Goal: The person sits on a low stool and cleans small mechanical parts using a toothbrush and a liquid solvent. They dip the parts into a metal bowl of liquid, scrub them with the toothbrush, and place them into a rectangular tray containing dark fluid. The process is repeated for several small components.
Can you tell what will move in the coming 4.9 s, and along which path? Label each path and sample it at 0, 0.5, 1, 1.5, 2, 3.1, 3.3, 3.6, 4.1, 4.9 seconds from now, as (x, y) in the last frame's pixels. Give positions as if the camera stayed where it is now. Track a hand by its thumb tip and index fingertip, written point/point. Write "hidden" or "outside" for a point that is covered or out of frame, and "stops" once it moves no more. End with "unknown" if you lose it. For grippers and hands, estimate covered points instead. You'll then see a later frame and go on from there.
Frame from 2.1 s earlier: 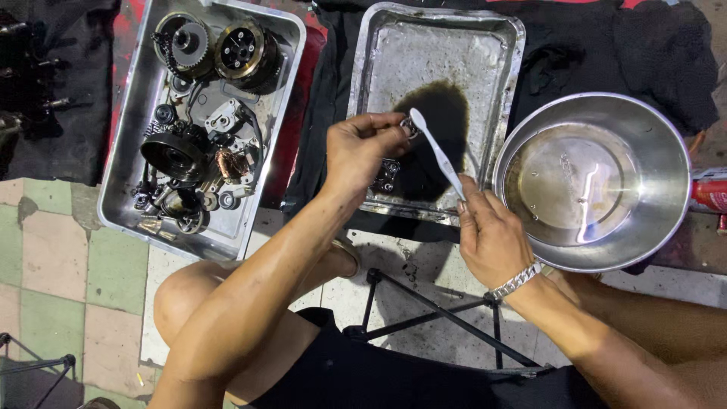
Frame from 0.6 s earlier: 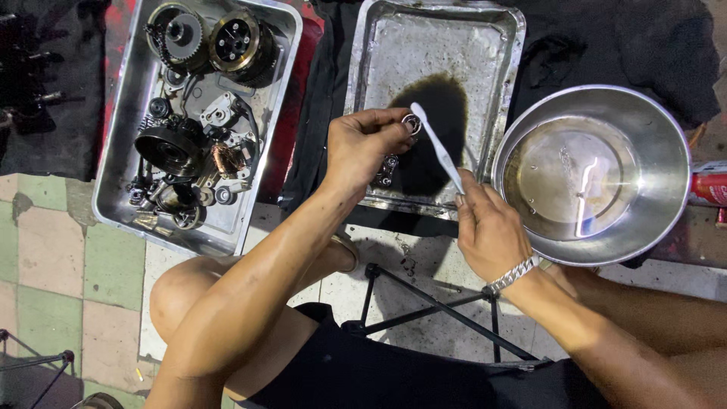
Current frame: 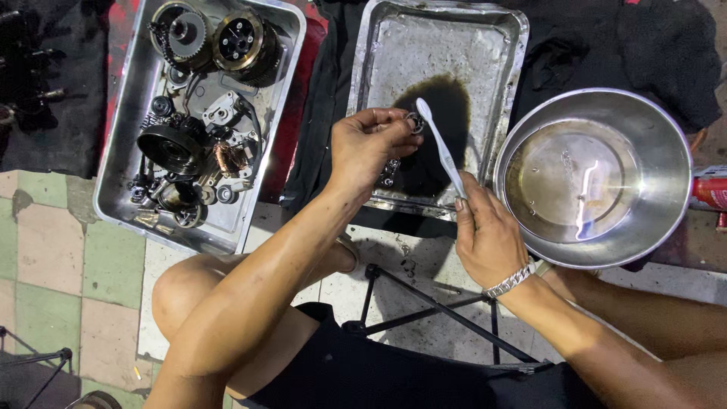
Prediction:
small metal ball bearing: (413, 123) (414, 112) (416, 123) (413, 120) (411, 116) (410, 113) (402, 110) (407, 114) (405, 111) (411, 109)
left hand: (406, 121)/(405, 116) (403, 112)/(403, 107) (407, 120)/(405, 116) (405, 118)/(406, 115) (403, 116)/(403, 112) (405, 118)/(406, 108) (395, 109)/(396, 99) (398, 114)/(402, 103) (401, 111)/(398, 107) (402, 109)/(403, 103)

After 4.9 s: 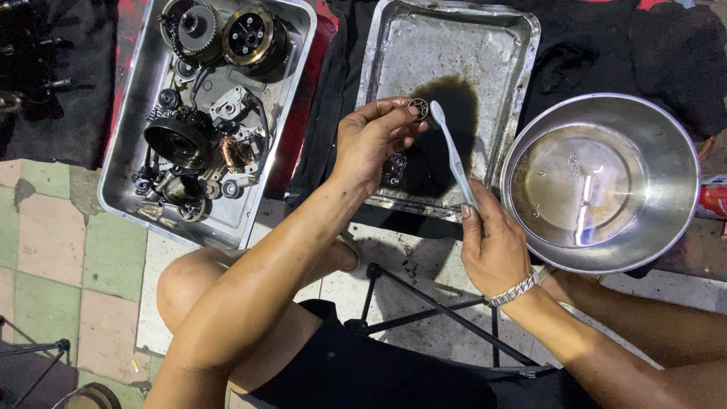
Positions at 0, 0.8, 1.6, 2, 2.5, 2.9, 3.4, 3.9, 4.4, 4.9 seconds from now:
white toothbrush: (453, 155) (479, 140) (453, 151) (450, 158) (504, 114) (506, 117) (517, 118) (495, 129) stops
small metal ball bearing: (418, 109) (430, 128) (422, 114) (417, 113) (441, 141) (440, 144) (451, 153) (450, 157) (455, 166) (438, 134)
left hand: (409, 109)/(410, 104) (426, 125)/(422, 120) (418, 118)/(419, 109) (412, 114)/(412, 106) (439, 145)/(436, 124) (438, 148)/(432, 123) (445, 159)/(442, 130) (445, 162)/(442, 136) (447, 170)/(446, 141) (433, 140)/(433, 115)
right hand: (465, 209)/(470, 177) (490, 194)/(496, 163) (467, 210)/(470, 175) (461, 214)/(467, 177) (502, 176)/(496, 157) (501, 177)/(493, 165) (503, 174)/(498, 159) (485, 187)/(479, 169) (486, 183)/(478, 167) (487, 179)/(481, 166)

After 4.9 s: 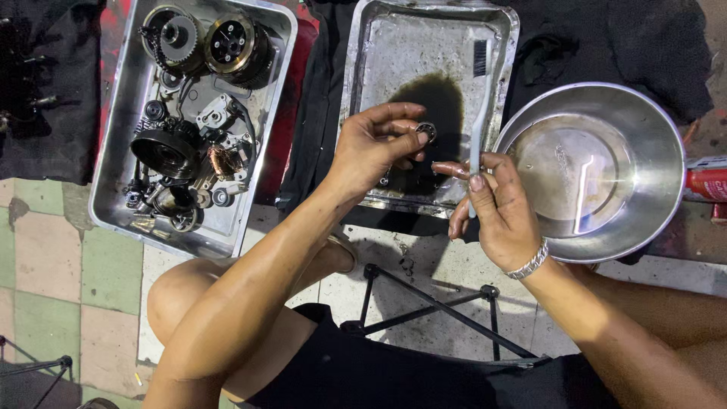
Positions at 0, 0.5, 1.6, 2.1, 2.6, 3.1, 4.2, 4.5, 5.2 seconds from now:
white toothbrush: (477, 125) (467, 134) (446, 153) (446, 156) (444, 155) (443, 153) (446, 154) (443, 156) (442, 158)
small metal ball bearing: (426, 133) (427, 130) (414, 120) (409, 120) (405, 114) (407, 112) (401, 109) (400, 112) (405, 122)
left hand: (420, 139)/(420, 114) (417, 132)/(417, 112) (407, 120)/(409, 110) (401, 117)/(404, 110) (399, 117)/(403, 110) (398, 117)/(403, 111) (393, 108)/(401, 97) (394, 108)/(402, 98) (397, 118)/(404, 104)
right hand: (475, 176)/(469, 164) (468, 186)/(463, 172) (468, 206)/(470, 175) stops

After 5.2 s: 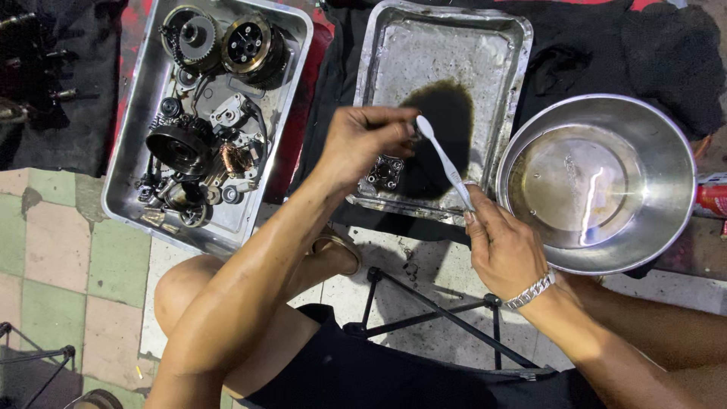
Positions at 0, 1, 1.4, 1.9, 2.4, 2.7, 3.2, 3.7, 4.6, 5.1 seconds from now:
small metal ball bearing: (413, 130) (407, 118) (413, 124) (416, 124) (405, 114) (418, 124) (414, 125) (410, 123) (404, 120) (414, 132)
left hand: (406, 125)/(413, 112) (401, 122)/(403, 105) (406, 128)/(409, 114) (408, 129)/(411, 116) (397, 118)/(402, 100) (409, 126)/(411, 108) (406, 127)/(411, 112) (403, 129)/(400, 109) (395, 120)/(397, 106) (405, 127)/(409, 115)

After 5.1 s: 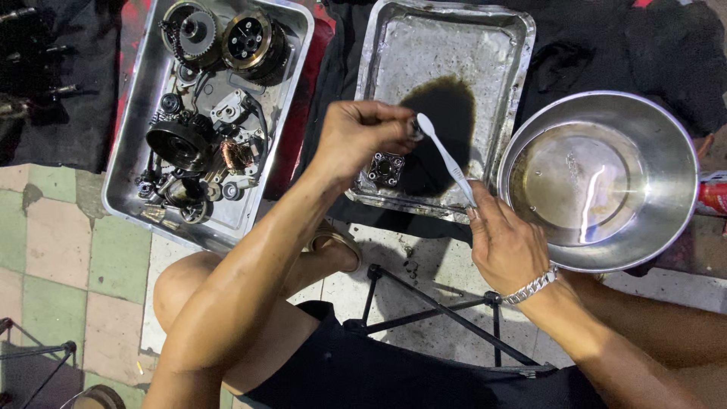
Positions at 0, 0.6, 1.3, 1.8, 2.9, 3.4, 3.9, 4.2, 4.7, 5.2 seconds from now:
white toothbrush: (450, 162) (447, 163) (443, 168) (439, 173) (440, 169) (438, 171) (446, 169) (451, 173) (460, 167) (467, 168)
small metal ball bearing: (415, 128) (416, 137) (417, 119) (419, 120) (417, 130) (415, 135) (426, 133) (430, 133) (441, 132) (414, 141)
left hand: (405, 123)/(409, 111) (406, 130)/(410, 118) (408, 122)/(413, 109) (409, 124)/(411, 109) (413, 132)/(410, 114) (412, 135)/(408, 117) (418, 138)/(412, 121) (419, 139)/(415, 116) (428, 147)/(431, 128) (411, 143)/(413, 132)
right hand: (472, 211)/(472, 180) (469, 211)/(468, 179) (462, 222)/(464, 191) (451, 225)/(457, 191) (455, 227)/(459, 192) (450, 224)/(458, 191) (451, 221)/(449, 194) (454, 218)/(451, 200) (469, 216)/(461, 200) (472, 212)/(470, 198)

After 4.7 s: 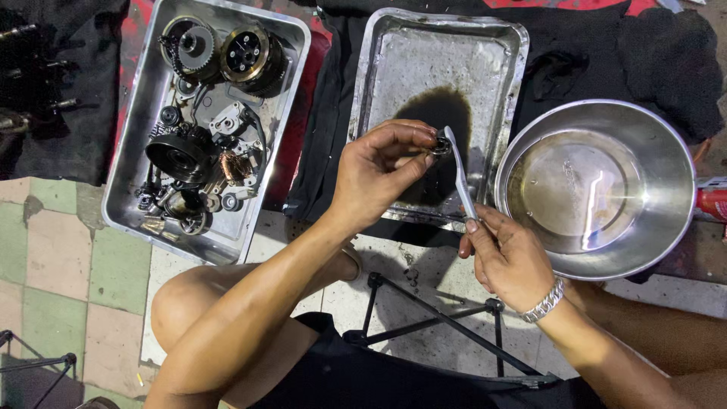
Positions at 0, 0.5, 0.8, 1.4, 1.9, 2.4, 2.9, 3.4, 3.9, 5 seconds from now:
white toothbrush: (461, 178) (468, 179) (473, 179) (472, 184) (476, 186) (473, 201) (442, 213) (440, 219) (437, 220) (427, 222)
small metal ball bearing: (440, 145) (415, 153) (424, 170) (427, 169) (444, 144) (407, 140) (473, 168) (535, 196) (523, 189) (520, 197)
left hand: (428, 160)/(430, 142) (412, 155)/(414, 144) (417, 166)/(421, 154) (420, 179)/(420, 162) (441, 161)/(433, 132) (404, 156)/(398, 128) (522, 196)/(541, 177) (529, 210)/(535, 188) (517, 201)/(520, 183) (516, 206)/(515, 188)
right hand: (470, 228)/(462, 211) (474, 223)/(472, 208) (478, 221)/(473, 209) (477, 222)/(475, 210) (481, 224)/(476, 213) (477, 237)/(473, 232) (457, 259)/(452, 251) (458, 270)/(450, 262) (460, 274)/(449, 260) (450, 275)/(448, 273)

